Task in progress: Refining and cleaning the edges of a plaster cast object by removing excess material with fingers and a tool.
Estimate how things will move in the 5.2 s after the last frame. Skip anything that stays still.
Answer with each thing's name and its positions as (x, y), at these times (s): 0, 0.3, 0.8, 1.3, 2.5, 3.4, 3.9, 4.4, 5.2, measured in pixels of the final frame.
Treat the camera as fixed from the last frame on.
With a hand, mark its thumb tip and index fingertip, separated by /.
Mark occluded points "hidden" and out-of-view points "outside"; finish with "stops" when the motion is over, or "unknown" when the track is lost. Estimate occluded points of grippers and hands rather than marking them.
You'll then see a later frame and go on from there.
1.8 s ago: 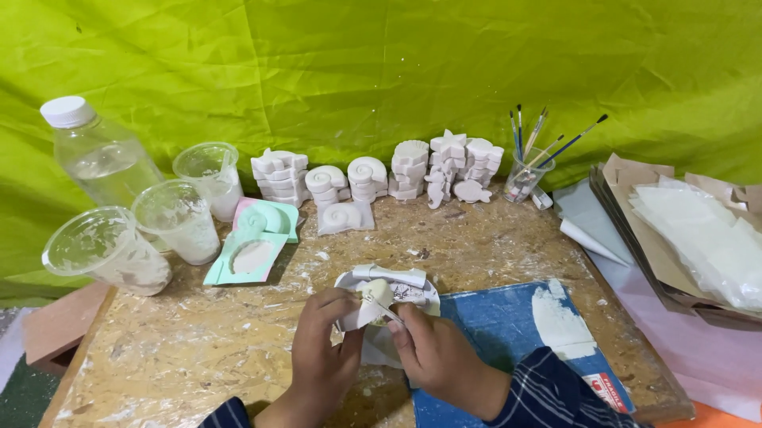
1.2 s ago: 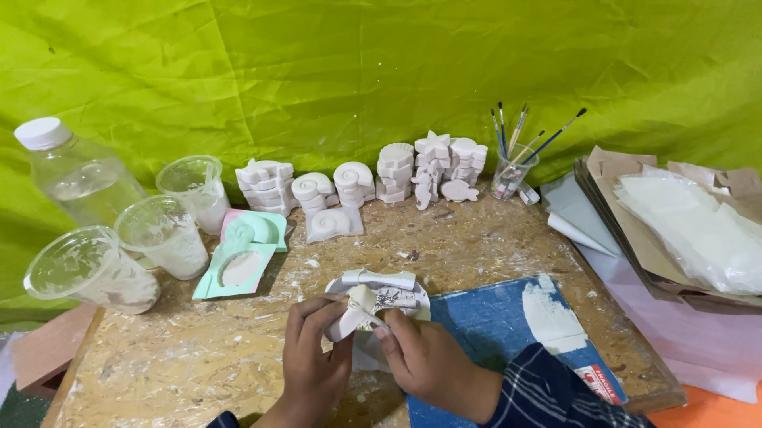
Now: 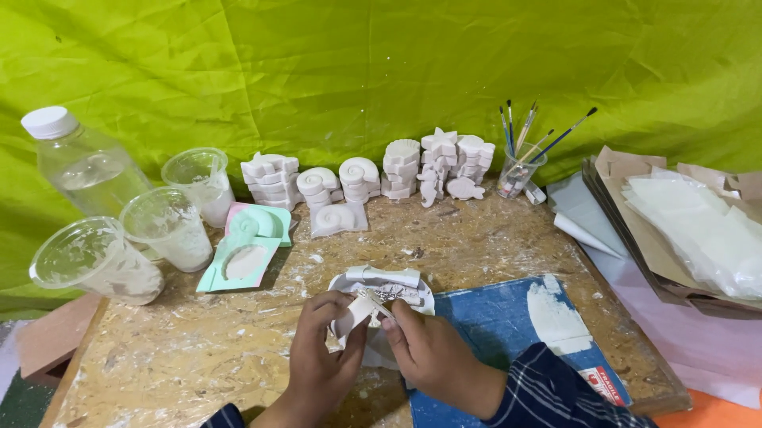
white shell-shaped plaster cast: (356, 313) (356, 314) (354, 315) (354, 320) (335, 289) (346, 275) (345, 283) (359, 297) (365, 304)
flat wooden stick: (380, 307) (376, 311) (379, 303) (387, 299) (398, 263) (378, 293) (375, 287) (382, 287) (372, 324)
left hand: (363, 325)/(347, 312) (356, 323)/(346, 301) (357, 323)/(341, 313) (351, 327)/(339, 324) (330, 286)/(316, 268) (356, 306)/(319, 253) (366, 313)/(327, 258) (373, 333)/(333, 272) (374, 337)/(342, 273)
right hand: (384, 325)/(393, 335) (383, 329)/(388, 337) (388, 328)/(386, 333) (388, 323)/(382, 317) (405, 277)/(401, 262) (388, 310)/(386, 291) (389, 307)/(385, 295) (400, 304)/(399, 300) (392, 342)/(387, 330)

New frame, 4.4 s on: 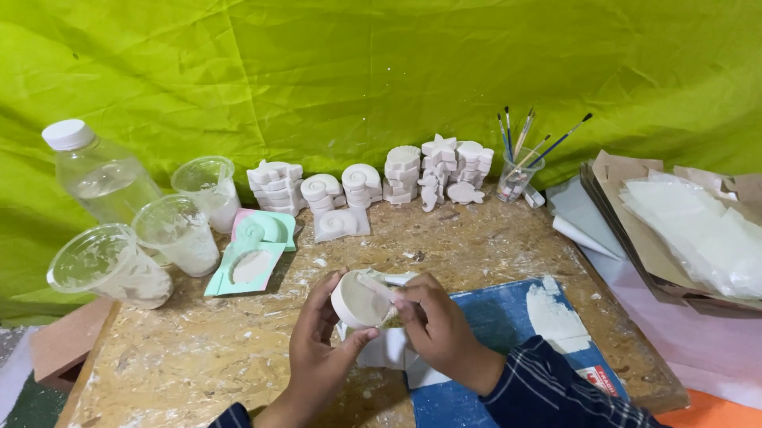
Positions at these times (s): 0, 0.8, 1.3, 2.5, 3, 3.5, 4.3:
flat wooden stick: (383, 290) (375, 326) (386, 300) (377, 316) (413, 283) (424, 280) (389, 297)
left hand: (376, 334)/(336, 276) (376, 338)/(346, 277) (380, 340)/(351, 278) (373, 339)/(343, 275) (365, 330)/(333, 272) (362, 324)/(328, 269) (360, 320)/(327, 266)
right hand: (401, 306)/(400, 303) (394, 343)/(389, 331) (402, 315)/(403, 312) (400, 335)/(398, 320) (407, 301)/(408, 265) (408, 296)/(414, 257) (400, 310)/(400, 287)

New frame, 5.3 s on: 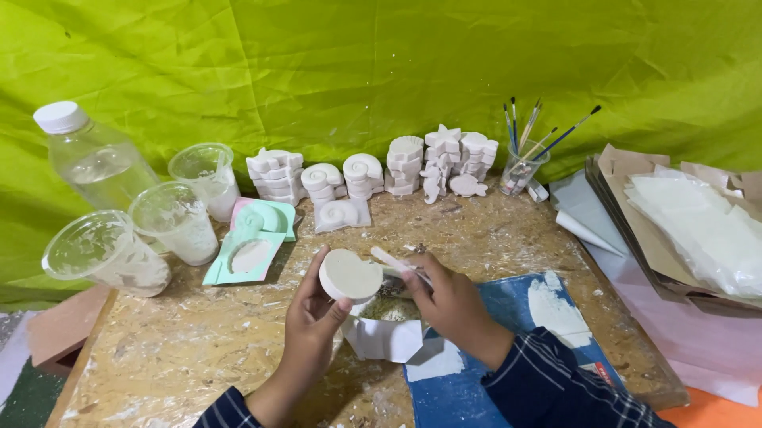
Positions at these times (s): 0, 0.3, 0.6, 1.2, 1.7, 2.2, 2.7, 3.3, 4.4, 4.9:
white shell-shaped plaster cast: (350, 275) (340, 268) (334, 273) (322, 269) (315, 262) (345, 259) (346, 265) stops
flat wooden stick: (396, 264) (420, 245) hidden hidden hidden hidden hidden hidden hidden hidden
plaster-speckled metal blade: (394, 290) (394, 290) (394, 290) (389, 292) (421, 274) (443, 275) (423, 271) (411, 285) (410, 283) (399, 289)
left hand: (353, 303)/(323, 251) (316, 276)/(336, 258) (301, 271)/(334, 254) (287, 267)/(321, 246) (279, 267)/(311, 244) (311, 258)/(345, 242) (314, 262)/(346, 245) stops
right hand: (405, 280)/(406, 267) (431, 258)/(430, 249) (392, 296)/(391, 286) (402, 281)/(401, 275) (420, 264)/(406, 246) (429, 251)/(413, 244) (414, 268)/(408, 245) (423, 281)/(401, 261) (405, 282)/(405, 265) (406, 287)/(402, 280)

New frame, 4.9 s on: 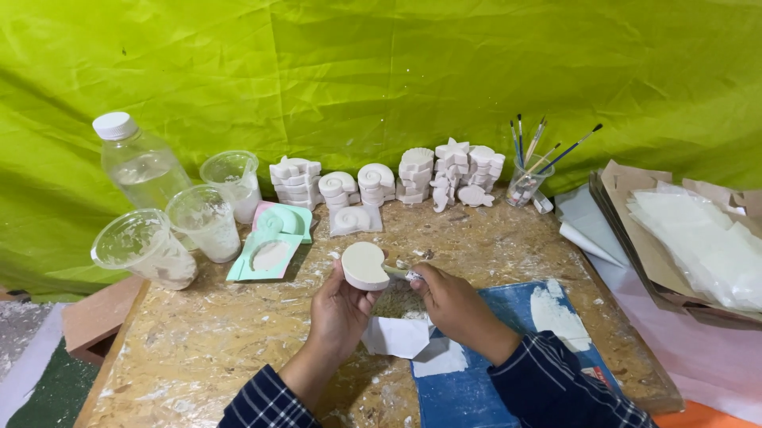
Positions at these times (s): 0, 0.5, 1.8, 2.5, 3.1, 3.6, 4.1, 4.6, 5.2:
white shell-shaped plaster cast: (364, 266) (365, 267) (377, 279) (374, 287) stops
plaster-speckled metal blade: (412, 276) (412, 275) (405, 295) (407, 288) (400, 297) (389, 314) (404, 300) (410, 293) (403, 299)
left hand: (336, 261)/(364, 249) (338, 264)/(363, 251) (350, 267)/(374, 253) (349, 269)/(381, 257) (347, 270)/(381, 258) stops
right hand: (415, 286)/(412, 280) (417, 273)/(420, 296) (403, 303)/(399, 285) (405, 296)/(403, 278) (402, 306)/(401, 287) (391, 324)/(390, 307) (401, 307)/(400, 288) (406, 300)/(408, 283) (403, 308)/(401, 291)

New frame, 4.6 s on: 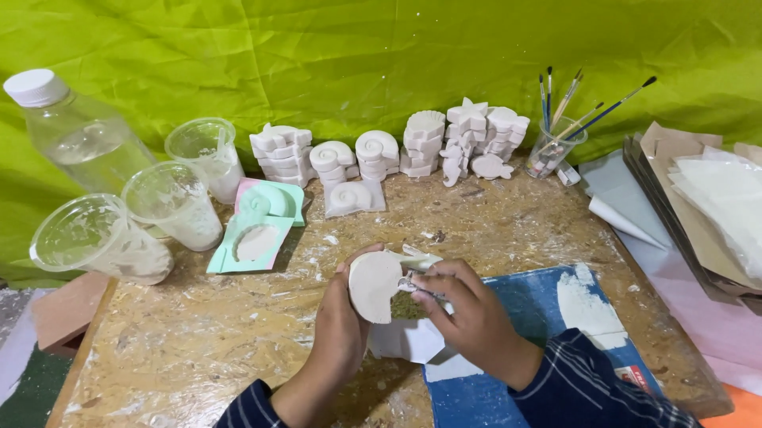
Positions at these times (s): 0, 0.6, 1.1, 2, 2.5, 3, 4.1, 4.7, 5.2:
plaster-speckled metal blade: (423, 292) (414, 301) (410, 313) (408, 321) (411, 320) (412, 319) (408, 310) (407, 320) (421, 305)
right hand: (418, 301)/(419, 280) (414, 312)/(412, 291) (408, 320)/(405, 301) (408, 328)/(405, 313) (406, 333)/(397, 316) (409, 328)/(398, 315) (411, 323)/(409, 300) (408, 334)/(402, 314) (415, 310)/(418, 291)

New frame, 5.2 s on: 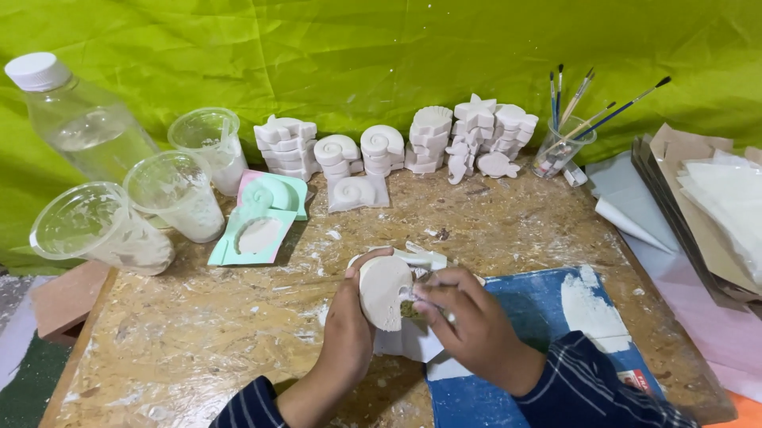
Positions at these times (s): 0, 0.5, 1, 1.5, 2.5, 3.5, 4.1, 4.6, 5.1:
plaster-speckled metal blade: (425, 303) (427, 292) (407, 321) (429, 289) (415, 300) (412, 319) (408, 327) (432, 287) (409, 323)
right hand: (419, 308)/(422, 289) (426, 302)/(427, 288) (414, 332)/(407, 311) (425, 299)/(424, 276) (416, 319)/(418, 296) (415, 331)/(406, 311) (411, 340)/(408, 320) (429, 297)/(429, 275) (410, 335)/(409, 315)

